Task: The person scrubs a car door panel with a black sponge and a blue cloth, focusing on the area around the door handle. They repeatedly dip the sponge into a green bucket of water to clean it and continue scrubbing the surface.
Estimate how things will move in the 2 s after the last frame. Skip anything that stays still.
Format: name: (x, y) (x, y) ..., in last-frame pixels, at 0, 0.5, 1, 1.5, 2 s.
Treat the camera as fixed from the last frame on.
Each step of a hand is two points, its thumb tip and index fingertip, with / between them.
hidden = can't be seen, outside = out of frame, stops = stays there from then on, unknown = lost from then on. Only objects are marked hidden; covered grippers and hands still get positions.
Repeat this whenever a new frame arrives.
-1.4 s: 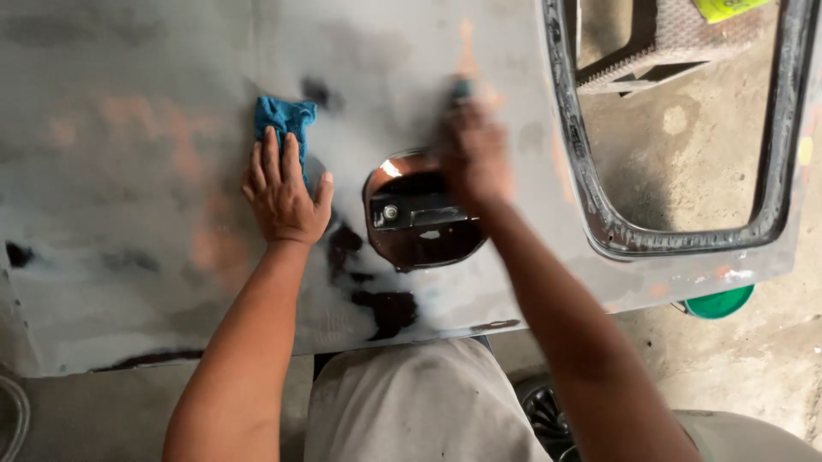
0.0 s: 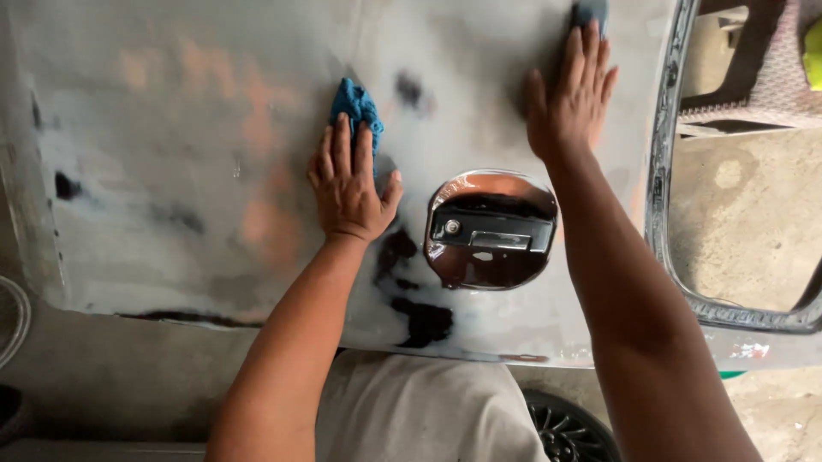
black sponge: (590, 19) (598, 19) (607, 20) (603, 50) (598, 86)
right hand: (535, 76)/(581, 31) (430, 48)/(439, 7) (547, 87)/(561, 55) (581, 102)/(585, 80) (569, 134)/(583, 113)

